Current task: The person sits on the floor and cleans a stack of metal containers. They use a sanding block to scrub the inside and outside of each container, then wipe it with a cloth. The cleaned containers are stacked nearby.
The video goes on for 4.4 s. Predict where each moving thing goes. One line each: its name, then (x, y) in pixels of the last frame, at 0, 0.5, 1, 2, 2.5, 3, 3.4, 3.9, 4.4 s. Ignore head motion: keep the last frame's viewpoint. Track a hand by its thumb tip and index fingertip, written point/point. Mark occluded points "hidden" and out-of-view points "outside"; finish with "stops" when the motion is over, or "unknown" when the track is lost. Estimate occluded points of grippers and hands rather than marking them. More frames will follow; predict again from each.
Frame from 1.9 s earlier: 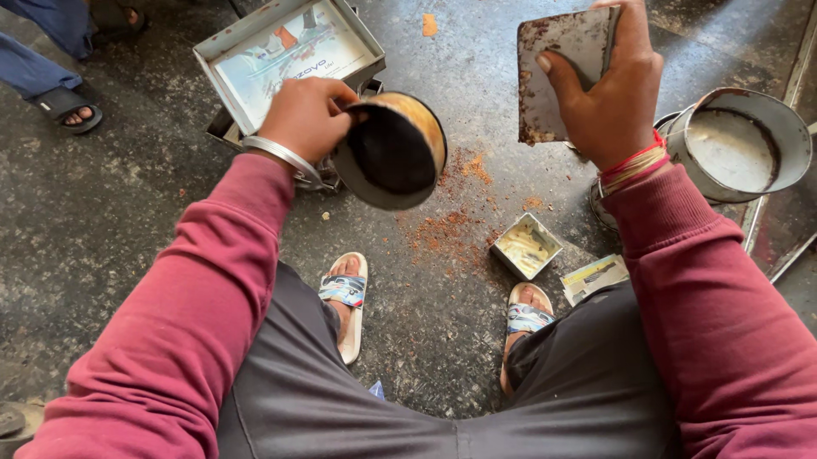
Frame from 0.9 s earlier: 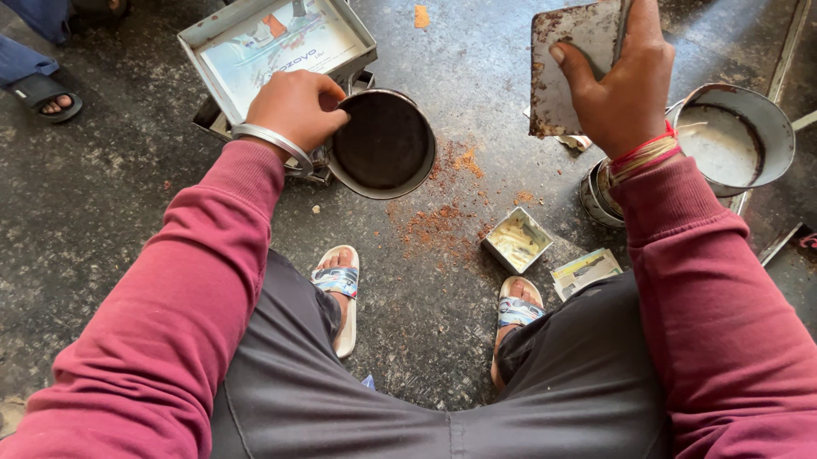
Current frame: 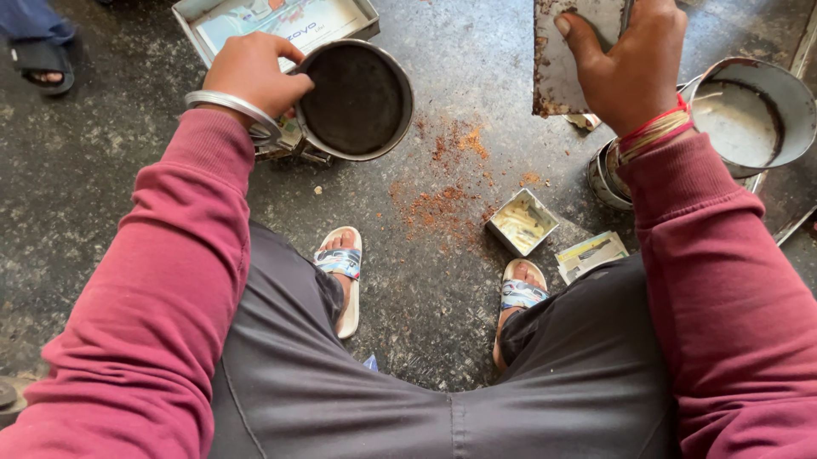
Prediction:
round metal tin with scorched yellow side: (354, 99) (397, 211) (423, 200) (432, 223) (438, 196) (480, 156) (502, 144) (487, 127) (483, 101)
rusty flat metal scraper: (577, 54) (566, 123) (458, 304) stops
small whitish cloth wad: hidden hidden hidden hidden (573, 140) (523, 152) (492, 134) (476, 151) (470, 128)
left hand: (304, 79)/(302, 66) (378, 177)/(362, 162) (426, 195)/(420, 164) (431, 194)/(417, 174) (455, 163)/(429, 147) (466, 115)/(444, 115) (483, 106)/(464, 105) (474, 87)/(452, 82) (459, 75)/(438, 66)
right hand: (571, 28)/(598, 14) (559, 118)/(577, 95) (466, 290)/(462, 283) (498, 227)/(506, 222) (564, 136)/(577, 156) (557, 152)/(540, 145) (470, 198)/(480, 149) (465, 169)/(480, 146) (470, 157)/(469, 135)

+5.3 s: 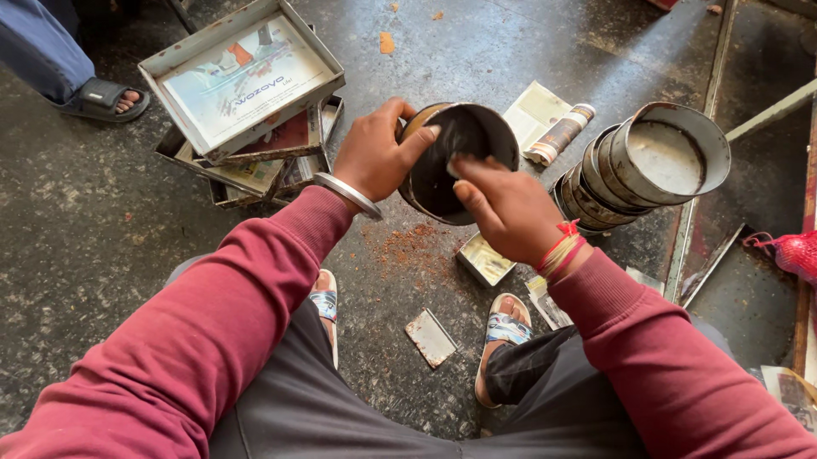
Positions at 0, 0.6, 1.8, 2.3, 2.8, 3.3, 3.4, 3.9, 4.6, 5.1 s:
round metal tin with scorched yellow side: (458, 162) (452, 177) (469, 171) (455, 171) (446, 171) (433, 163) (468, 118) (453, 155) (435, 164) (422, 147)
small whitish cloth wad: (457, 167) (454, 157) hidden (429, 206) hidden hidden hidden hidden hidden hidden
left hand: (435, 131)/(414, 127) (441, 147)/(415, 132) (457, 145)/(442, 115) (449, 155)/(435, 119) (436, 153)/(416, 92) (420, 112)/(378, 65) (429, 104)/(382, 56) (425, 139)/(389, 123) (426, 153)/(392, 125) (417, 141)/(382, 107)
right hand: (458, 194)/(454, 168) (451, 186)/(454, 163) (425, 205)/(422, 187) (426, 241)/(427, 212) (421, 251)/(438, 234) (436, 231)/(412, 207) (450, 206)/(429, 177) (434, 237)/(438, 219) (430, 238)/(424, 209) (416, 255)/(421, 228)

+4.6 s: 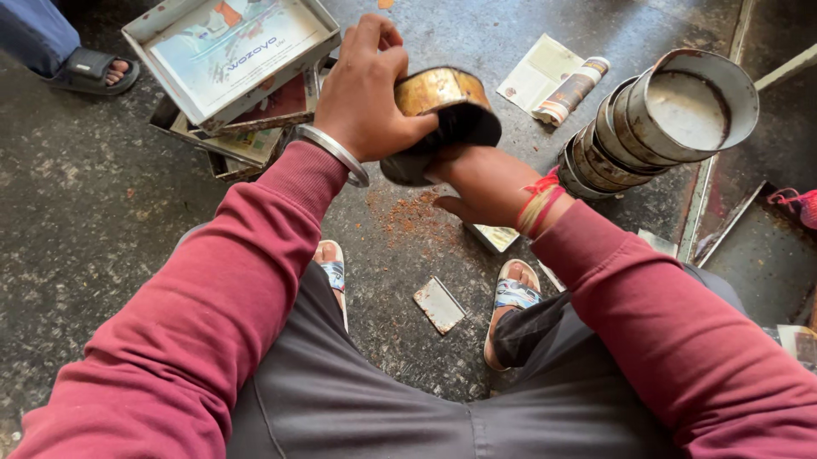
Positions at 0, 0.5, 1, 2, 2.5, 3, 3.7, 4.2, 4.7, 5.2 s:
round metal tin with scorched yellow side: (440, 124) (427, 104) (416, 144) (432, 111) (421, 138) (479, 120) (452, 95) (472, 55) (390, 180) (394, 138)
small whitish cloth wad: hidden hidden hidden (412, 144) hidden hidden hidden hidden (419, 250) (502, 171)
left hand: (431, 112)/(393, 82) (421, 98)/(381, 61) (419, 100)/(366, 108) (439, 104)/(400, 59) (444, 125)/(409, 86) (482, 98)/(437, 78) (431, 65)/(422, 43) (452, 59)/(411, 5) (408, 164)/(407, 129) (409, 120)/(386, 87)
right hand: (437, 204)/(430, 174) (423, 222)/(427, 193) (420, 214)/(395, 189) (412, 191)/(411, 150) (398, 221)/(408, 205) (404, 191)/(403, 150) (397, 169)/(399, 153) (418, 145)/(422, 125) (403, 263)/(416, 242) (490, 146)/(498, 171)

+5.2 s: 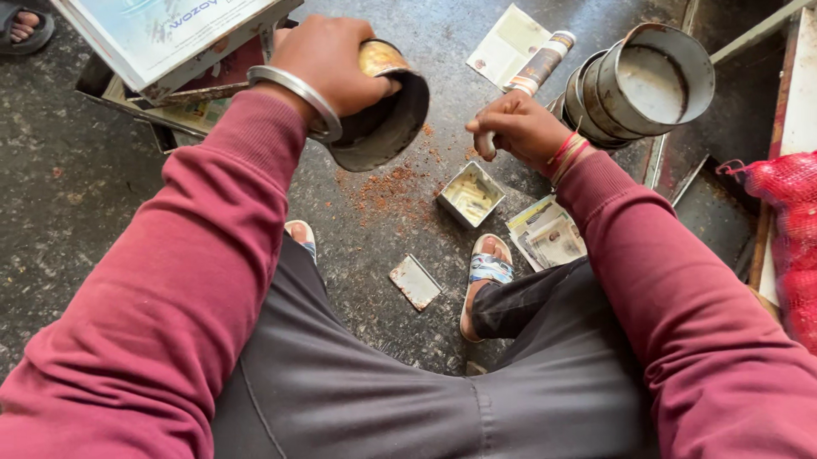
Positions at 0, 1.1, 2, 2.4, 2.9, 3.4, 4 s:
round metal tin with scorched yellow side: (375, 108) (381, 119) (385, 138) (433, 132) (441, 147) (440, 151) (443, 167)
small whitish cloth wad: (486, 144) (486, 116) (493, 182) (498, 174) (493, 169) (492, 172) hidden
left hand: (393, 88)/(366, 51) (401, 107)/(381, 65) (406, 143)/(403, 97) (433, 152)/(433, 103) (428, 167)/(439, 117) (432, 172)/(440, 128) (430, 179)/(446, 142)
right hand: (475, 118)/(482, 144) (469, 145)/(482, 141) (499, 189)/(490, 175) (502, 179)/(495, 173) (492, 173)/(488, 170) (495, 176)/(488, 166) (480, 187)/(478, 176)

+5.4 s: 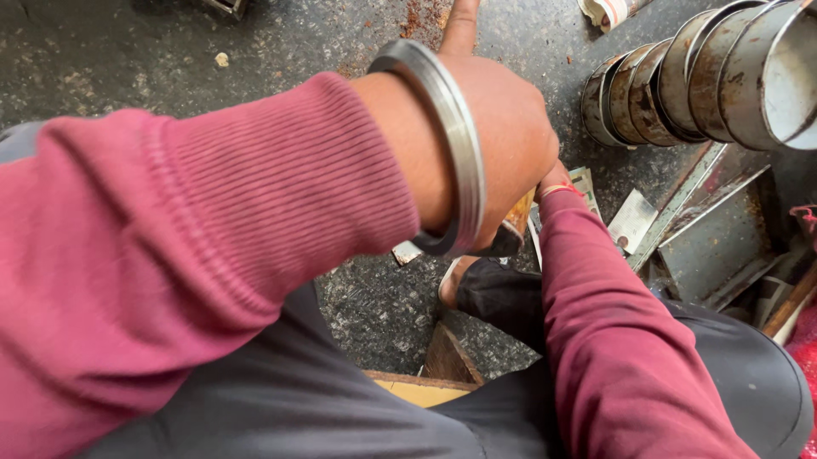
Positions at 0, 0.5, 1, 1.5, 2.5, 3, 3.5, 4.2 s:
round metal tin with scorched yellow side: (511, 223) (454, 222) (446, 202) (423, 189) (446, 195) (477, 193) (525, 178) (489, 171)
left hand: (471, 236)/(489, 164) (441, 240)/(452, 165) (443, 224)/(446, 151) (443, 209)/(439, 135) (472, 209)/(460, 134) (538, 203)/(591, 54) (567, 131)/(535, 28) (487, 152)/(498, 38)
right hand: (524, 156)/(524, 155) (524, 145)/(522, 145) (470, 153)/(474, 135) (490, 138)/(505, 101) (516, 167)/(582, 115) (707, 194)/(742, 147) (673, 204)/(676, 176) (612, 235)/(587, 224)

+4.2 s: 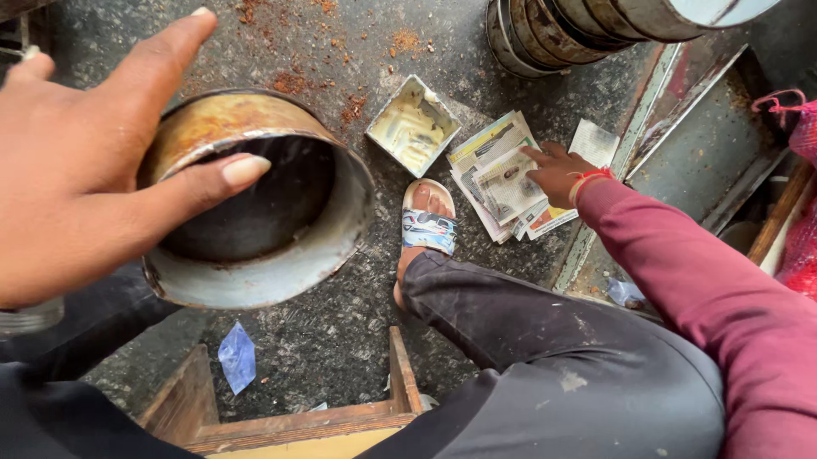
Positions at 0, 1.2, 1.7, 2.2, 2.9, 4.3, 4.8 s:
round metal tin with scorched yellow side: (255, 198) (277, 136) (283, 92) (328, 115) (337, 156) (265, 380) (265, 380)
cut piece of newspaper: (511, 184) hidden outside outside (123, 456) (267, 378) (267, 378)
round grey metal tin: (696, 13) (696, 13) (696, 13) (696, 13) (696, 13) (696, 13) outside
left hand: (229, 179)/(184, 20) (62, 137)/(164, 119) outside/(32, 57) outside/(97, 58) (186, 201)/(191, 82) (207, 248)/(152, 29) (233, 249)/(211, 94)
right hand: (557, 186)/(531, 179) (140, 371)/(51, 367) (167, 333)/(111, 317) (199, 330)/(188, 282) (274, 277)/(226, 209) (367, 137)/(352, 109) (633, 29)/(643, 7)

